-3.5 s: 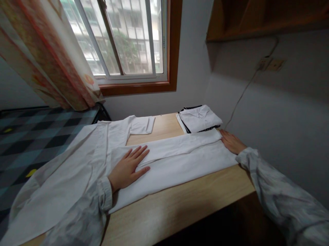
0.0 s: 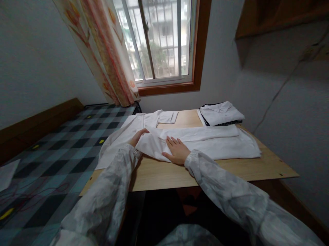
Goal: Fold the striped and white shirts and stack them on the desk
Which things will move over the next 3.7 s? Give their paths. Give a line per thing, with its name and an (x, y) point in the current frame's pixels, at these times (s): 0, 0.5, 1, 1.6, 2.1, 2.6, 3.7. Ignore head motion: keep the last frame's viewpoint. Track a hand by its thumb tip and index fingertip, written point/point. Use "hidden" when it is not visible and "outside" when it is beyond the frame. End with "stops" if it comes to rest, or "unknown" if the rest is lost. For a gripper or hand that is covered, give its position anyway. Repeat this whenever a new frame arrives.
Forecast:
white shirt folded lengthwise: (198, 143) (204, 143) (210, 143) (214, 141) (198, 146) (193, 145) (209, 147)
right hand: (162, 154)/(165, 141) (161, 156)/(162, 142) (169, 149)/(165, 146) (183, 130)/(185, 133) (174, 124)/(179, 123) (177, 127)/(178, 124) (237, 138)/(247, 135)

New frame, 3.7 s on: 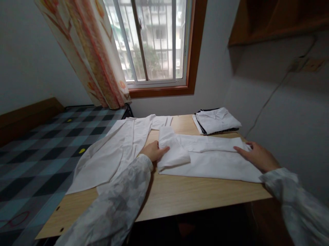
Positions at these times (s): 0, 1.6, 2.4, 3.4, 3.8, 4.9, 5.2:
white shirt folded lengthwise: (207, 156) (183, 137) (183, 137) (178, 148) (177, 147) (176, 145) (178, 143)
left hand: (170, 149)/(161, 148) (141, 143)/(133, 135) (138, 141)/(138, 134) (150, 150)/(150, 138) (150, 150)/(152, 140) (151, 163)/(155, 143) (152, 162)/(158, 147)

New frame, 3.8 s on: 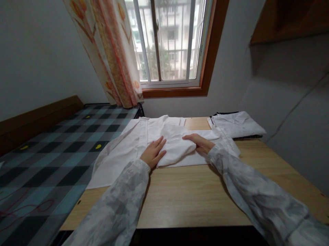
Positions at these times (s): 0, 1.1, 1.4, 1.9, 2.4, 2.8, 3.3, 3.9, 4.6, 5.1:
white shirt folded lengthwise: (193, 150) (192, 147) (194, 145) (192, 142) (193, 143) (199, 143) (201, 142) (202, 139) (187, 147) (189, 148)
left hand: (165, 151)/(167, 140) (165, 165)/(170, 144) (166, 164)/(173, 149) (166, 164)/(177, 158) (166, 146)/(169, 143) (167, 134)/(160, 138) (159, 136)/(158, 133) (172, 140)/(165, 133) (171, 136)/(167, 129) (165, 134)/(169, 128)
right hand: (180, 138)/(180, 138) (195, 138)/(190, 145) (199, 146)/(199, 158) (191, 162)/(191, 157) (193, 157)/(190, 159) (174, 141)/(180, 130) (177, 142)/(176, 133) (180, 146)/(182, 135) (180, 128)/(181, 130) (183, 126)/(183, 123)

